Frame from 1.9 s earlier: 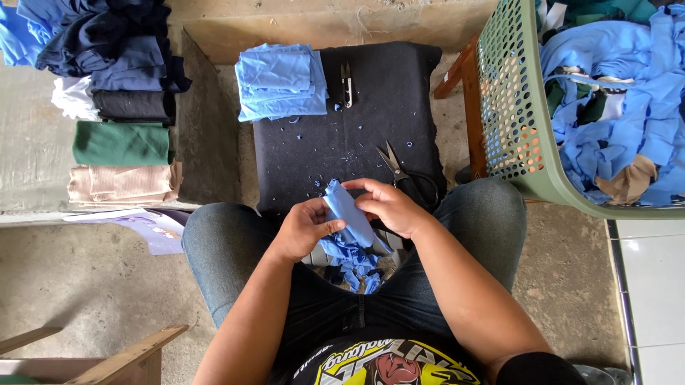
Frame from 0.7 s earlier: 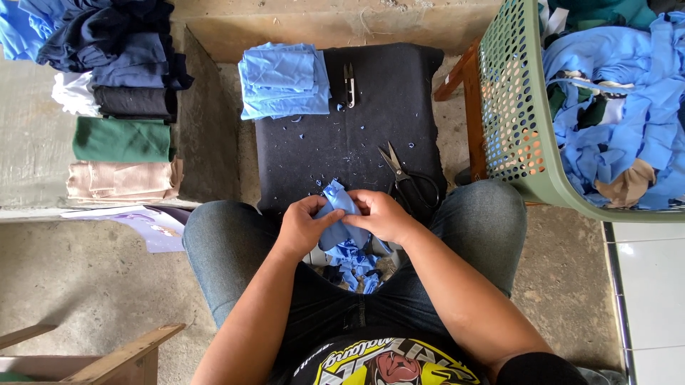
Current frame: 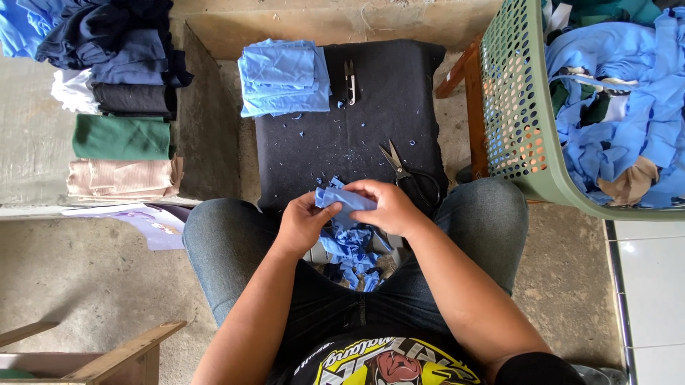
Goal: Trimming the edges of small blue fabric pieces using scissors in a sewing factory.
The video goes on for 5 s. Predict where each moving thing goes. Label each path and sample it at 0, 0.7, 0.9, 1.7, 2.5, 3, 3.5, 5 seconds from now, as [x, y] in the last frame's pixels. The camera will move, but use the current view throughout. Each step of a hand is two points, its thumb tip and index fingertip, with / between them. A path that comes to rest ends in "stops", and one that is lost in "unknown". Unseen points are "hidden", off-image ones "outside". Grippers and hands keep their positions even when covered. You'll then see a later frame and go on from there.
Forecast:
left hand: [341, 203]/[337, 201] [323, 203]/[323, 178] [328, 205]/[321, 169] [323, 200]/[326, 199] [329, 202]/[323, 169] [332, 203]/[308, 166] [340, 212]/[334, 197] [338, 222]/[332, 208]
right hand: [348, 218]/[343, 189] [353, 203]/[354, 179] [354, 201]/[354, 179] [355, 204]/[354, 197] [359, 190]/[366, 185] [354, 196]/[358, 190] [354, 205]/[355, 182] [355, 207]/[348, 176]

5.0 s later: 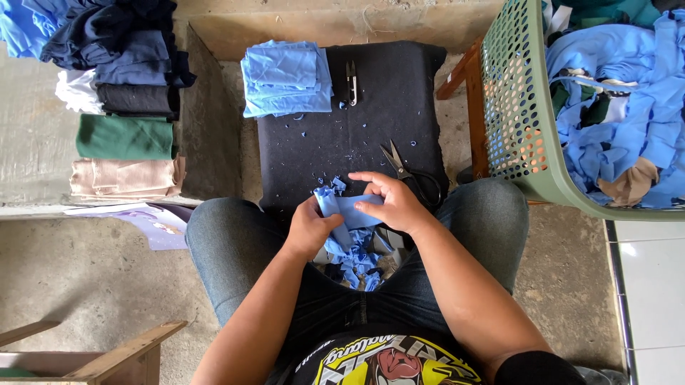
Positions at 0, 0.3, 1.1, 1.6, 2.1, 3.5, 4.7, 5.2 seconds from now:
small light blue fabric piece: [341, 212] [340, 209] [324, 205] [311, 198] [307, 198] [290, 188] [304, 193] [304, 193]
large black-handled scissors: [407, 175] [407, 175] [402, 175] [403, 173] [399, 173] [351, 211] [336, 219] [338, 218]
left hand: [340, 221]/[334, 208] [339, 217]/[340, 199] [323, 209]/[327, 196] [308, 200]/[313, 187] [303, 195]/[312, 179] [283, 185]/[284, 180] [297, 188]/[299, 182] [296, 188]/[303, 181]
right hand: [358, 206]/[350, 175] [362, 196]/[356, 172] [411, 195]/[419, 179] [418, 192]/[426, 182] [395, 198]/[418, 181] [357, 236]/[353, 222] [324, 233]/[331, 219] [324, 233]/[327, 229]

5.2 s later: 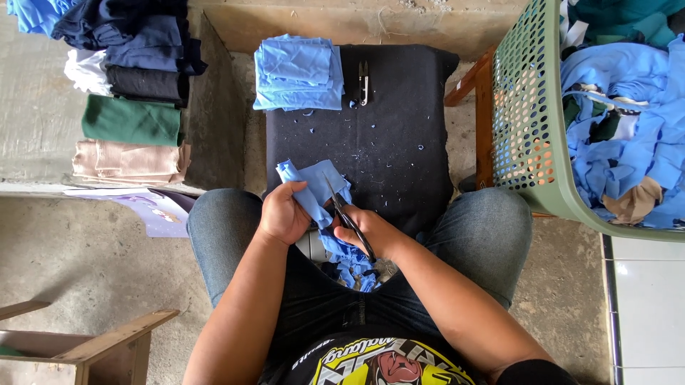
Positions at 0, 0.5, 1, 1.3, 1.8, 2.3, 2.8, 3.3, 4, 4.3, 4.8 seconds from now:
large black-handled scissors: [346, 217] [345, 218] [343, 217] [342, 215] [342, 214] [342, 213] [344, 215] [345, 212] [345, 212] [344, 212] [353, 203]
left hand: [303, 185]/[310, 178] [302, 186]/[309, 177] [304, 187]/[310, 177] [303, 185]/[310, 176] [303, 185]/[311, 176] [305, 185]/[311, 176] [308, 186]/[316, 178] [313, 190]/[321, 181] [313, 191]/[321, 185] [313, 190]/[321, 183] [308, 185]/[322, 169]
right hand: [330, 231]/[333, 228] [330, 223]/[345, 239] [330, 221]/[347, 244] [329, 221]/[347, 242] [328, 222]/[347, 244] [329, 223]/[348, 240] [334, 224]/[349, 234] [336, 218]/[349, 234] [332, 217]/[348, 231] [332, 221]/[350, 232] [338, 214]/[350, 217]

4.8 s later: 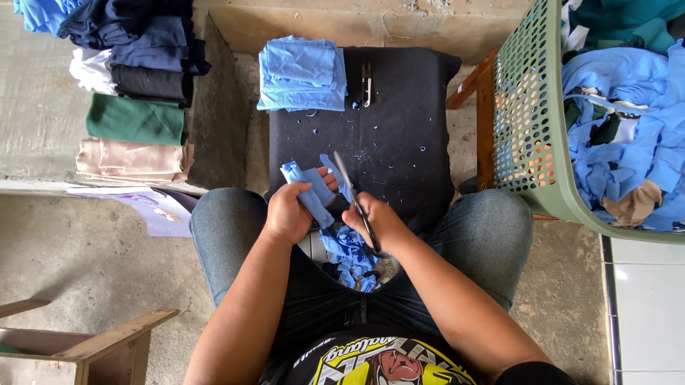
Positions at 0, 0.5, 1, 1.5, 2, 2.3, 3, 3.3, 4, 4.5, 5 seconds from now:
small light blue fabric piece: [309, 191] [314, 193] [337, 198] [351, 198] [352, 200] [352, 198] [350, 203] [350, 201] [340, 198] [346, 196] [348, 195]
large black-handled scissors: [356, 203] [403, 174] stops
left hand: [311, 185]/[326, 169] [312, 189]/[327, 168] [336, 209]/[343, 178] [351, 201]/[343, 192] [350, 204]/[342, 201] [350, 202]/[339, 200] [345, 207]/[334, 179] [347, 207]/[331, 173] stops
right hand: [341, 214]/[352, 217] [394, 195]/[416, 187] [357, 203]/[359, 189] [355, 202]/[363, 202] [356, 202]/[368, 203] [357, 205]/[370, 196] [348, 211]/[356, 175] [357, 206]/[356, 173] [355, 198]/[356, 185] [352, 206]/[360, 189] [352, 207]/[353, 196]

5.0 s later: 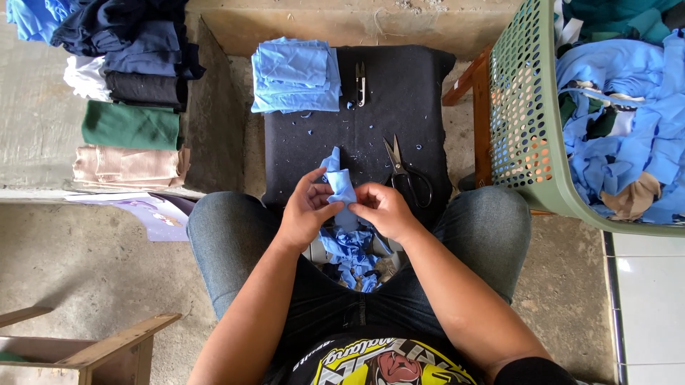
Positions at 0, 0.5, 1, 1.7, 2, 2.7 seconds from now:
left hand: [341, 206]/[325, 170] [345, 204]/[343, 189] [343, 203]/[347, 190] stops

